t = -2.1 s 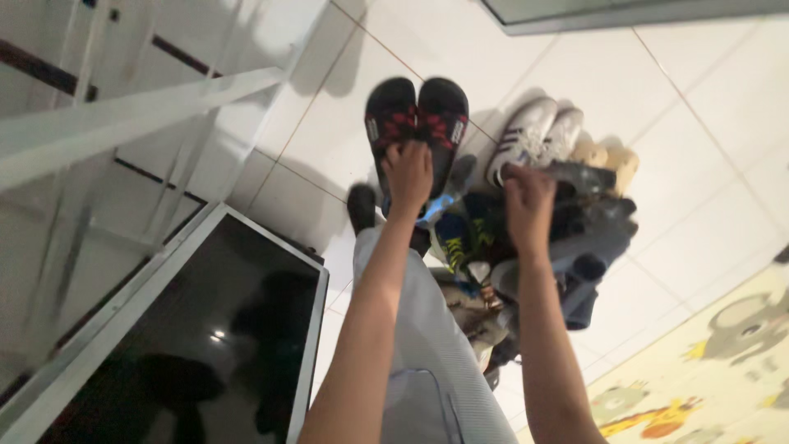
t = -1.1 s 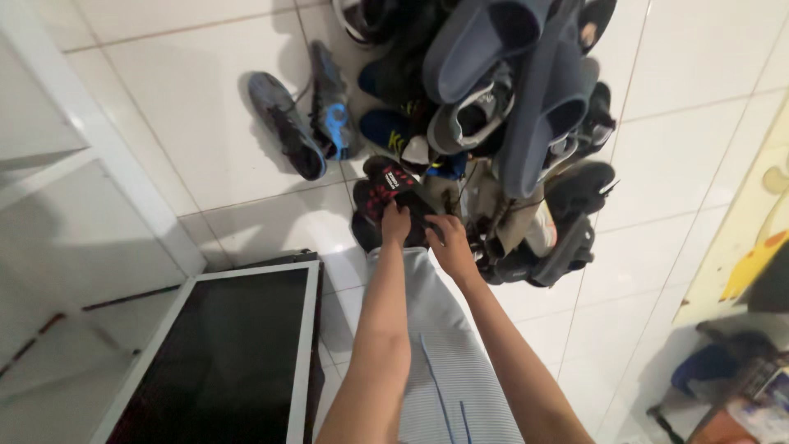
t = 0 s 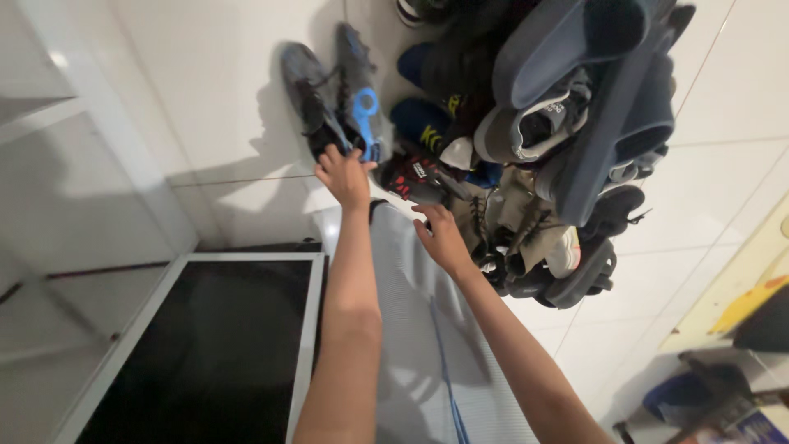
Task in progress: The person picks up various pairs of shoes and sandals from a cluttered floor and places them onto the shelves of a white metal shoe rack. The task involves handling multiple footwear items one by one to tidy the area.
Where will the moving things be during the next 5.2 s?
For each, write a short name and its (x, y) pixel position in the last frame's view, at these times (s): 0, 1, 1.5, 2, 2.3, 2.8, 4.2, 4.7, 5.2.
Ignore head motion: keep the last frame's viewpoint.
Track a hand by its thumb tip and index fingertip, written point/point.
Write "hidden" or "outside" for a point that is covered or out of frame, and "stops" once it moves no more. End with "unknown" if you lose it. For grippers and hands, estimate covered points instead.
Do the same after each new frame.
gray and blue soccer cleats: (335, 101) outside (132, 347) (57, 271) (41, 262) (75, 243) (66, 253) stops
navy slide sandals: (592, 80) (592, 80) (592, 80) (592, 80) (592, 80) (592, 80) (592, 80) (611, 80) (616, 163)
left hand: (372, 163)/(358, 153) (348, 410)/(320, 388) (256, 324)/(239, 319) (135, 257)/(127, 259) (111, 250)/(96, 250) (125, 230)/(108, 234) (616, 135)/(647, 63) (617, 117)/(641, 75) (560, 230)/(605, 201)
right hand: (416, 224)/(414, 209) (354, 421)/(339, 391) (253, 356)/(208, 321) (184, 319)/(144, 300) (157, 311)/(115, 296) (187, 288)/(157, 267) (580, 287)/(584, 270) (629, 228)/(644, 204) (630, 287)/(651, 279)

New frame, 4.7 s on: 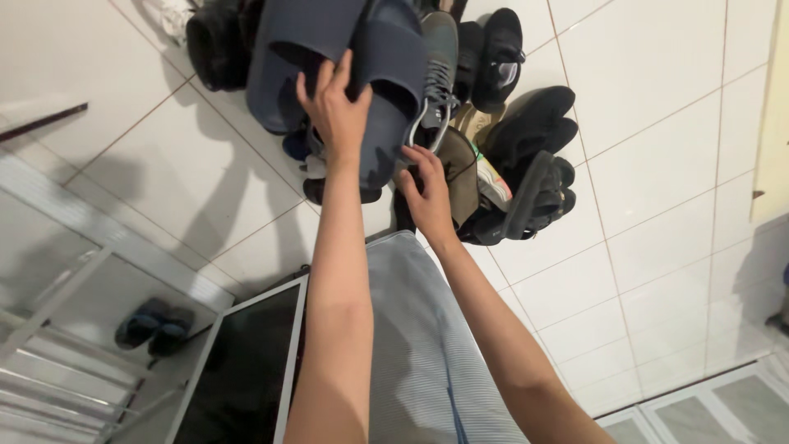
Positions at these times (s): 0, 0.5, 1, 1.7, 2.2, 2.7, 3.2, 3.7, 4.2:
navy slide sandals: (339, 68) (287, 161) (177, 331) (173, 348) (133, 332) (123, 334) (116, 314) (112, 283) (117, 310)
left hand: (367, 88)/(349, 54) (295, 216)/(286, 191) (218, 329)/(198, 328) (167, 345)/(156, 347) (142, 326)/(120, 336) (118, 324)/(101, 341) (85, 315)/(90, 314) (77, 294)/(93, 288) (96, 304)/(94, 315)
right hand: (402, 173)/(404, 148) (356, 234)/(364, 222) (242, 370)/(224, 352) (219, 354)/(203, 346) (196, 314)/(170, 302) (171, 293)/(139, 286) (141, 293)/(102, 290) (154, 298)/(124, 297) (180, 286)/(162, 278)

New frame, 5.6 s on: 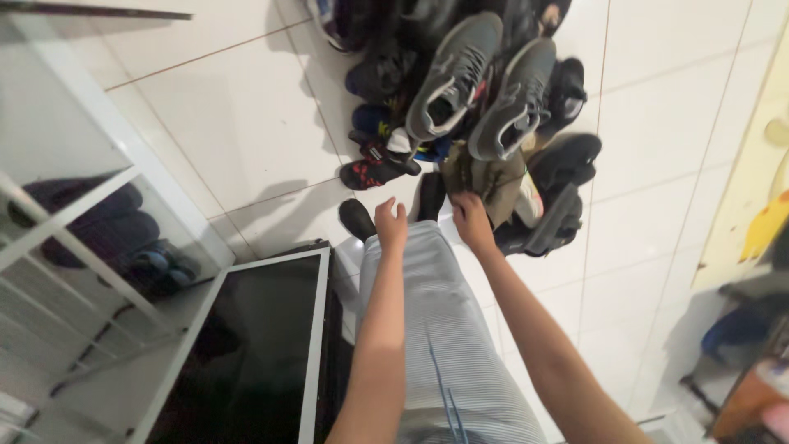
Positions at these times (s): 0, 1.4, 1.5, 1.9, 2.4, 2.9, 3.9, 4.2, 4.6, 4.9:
olive brown shoes: (483, 180) (480, 198) (479, 199) (470, 199) (467, 247) (329, 316) (66, 221) (25, 181) outside outside
left hand: (401, 206)/(394, 200) (466, 227)/(463, 219) (463, 221)/(462, 219) (454, 226)/(454, 225) (446, 289)/(458, 261) (368, 365)/(361, 351) (139, 226)/(122, 226) (88, 169)/(82, 173) (58, 132)/(51, 135) (42, 129)/(36, 139)
right hand: (457, 209)/(456, 199) (492, 227)/(502, 222) (492, 228)/(501, 222) (498, 233)/(496, 234) (492, 286)/(496, 285) (381, 298)/(388, 286) (159, 231)/(133, 203) (105, 173)/(88, 144) (82, 147)/(73, 122) (74, 159)/(65, 139)

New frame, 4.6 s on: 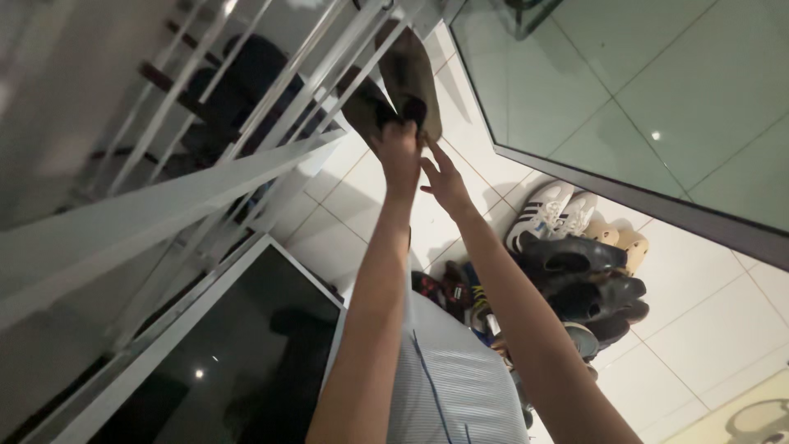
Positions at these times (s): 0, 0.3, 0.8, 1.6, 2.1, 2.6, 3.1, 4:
olive brown shoes: (392, 92) (358, 66) (333, 60) (316, 65) stops
left hand: (418, 133)/(413, 128) (395, 102)/(383, 99) (358, 72)/(348, 72) (389, 132)/(352, 112) (474, 392)/(458, 360) outside outside (554, 309)/(570, 288)
right hand: (422, 159)/(428, 138) (401, 149)/(404, 129) (375, 112)/(377, 93) (414, 191)/(411, 174) (499, 410)/(490, 386) outside outside (587, 339)/(601, 329)

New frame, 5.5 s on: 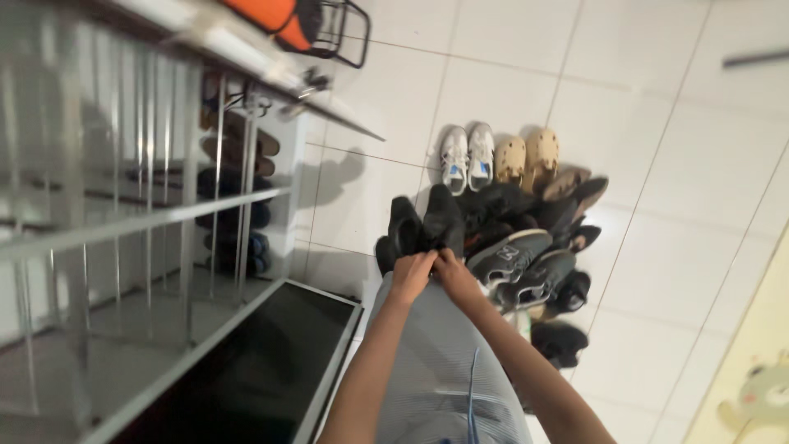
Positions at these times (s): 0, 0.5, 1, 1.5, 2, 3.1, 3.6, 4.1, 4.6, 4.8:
black leather shoes: (425, 224) (360, 227) (295, 155) (288, 134) (289, 119) hidden (269, 116) stops
left hand: (428, 264)/(434, 254) (387, 263)/(367, 245) (324, 184)/(305, 177) (305, 149)/(295, 149) (296, 119)/(283, 119) (318, 150)/(298, 146) (391, 243)/(384, 238) (457, 301)/(454, 291) (492, 316)/(498, 308) (483, 304)/(490, 295)
right hand: (439, 272)/(433, 260) (384, 272)/(372, 258) (326, 193)/(319, 167) (314, 161)/(308, 137) (305, 150)/(296, 131) (338, 181)/(341, 168) (452, 256)/(447, 247) (500, 317)/(497, 308) (517, 320)/(523, 313) (509, 316)/(515, 312)

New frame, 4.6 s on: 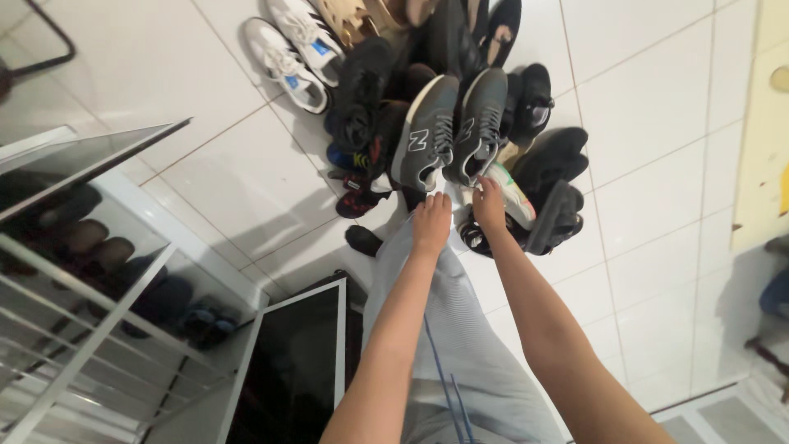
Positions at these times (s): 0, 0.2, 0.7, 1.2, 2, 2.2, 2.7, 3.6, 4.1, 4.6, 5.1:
gray New Balance sneaker: (425, 133) (432, 132) (425, 136) (263, 322) outside outside (173, 410) (192, 384) (185, 392) stops
gray New Balance sneaker: (478, 126) (484, 124) (476, 139) (327, 253) (182, 429) (184, 386) (153, 377) (159, 365) (152, 382) stops
left hand: (443, 211)/(444, 198) (432, 197)/(433, 181) (424, 198)/(425, 193) (339, 388)/(324, 383) outside outside (198, 391)/(190, 400) (198, 372)/(189, 384) (238, 343)/(216, 352) (358, 250)/(347, 235) (374, 189)/(372, 175)
right hand: (476, 188)/(478, 175) (467, 188)/(471, 178) (473, 194)/(477, 186) (367, 345)/(364, 323) outside (231, 395)/(218, 400) (193, 374)/(183, 383) (181, 370)/(165, 380) (277, 326)/(273, 319) (403, 226)/(402, 223) (392, 196)/(399, 184)

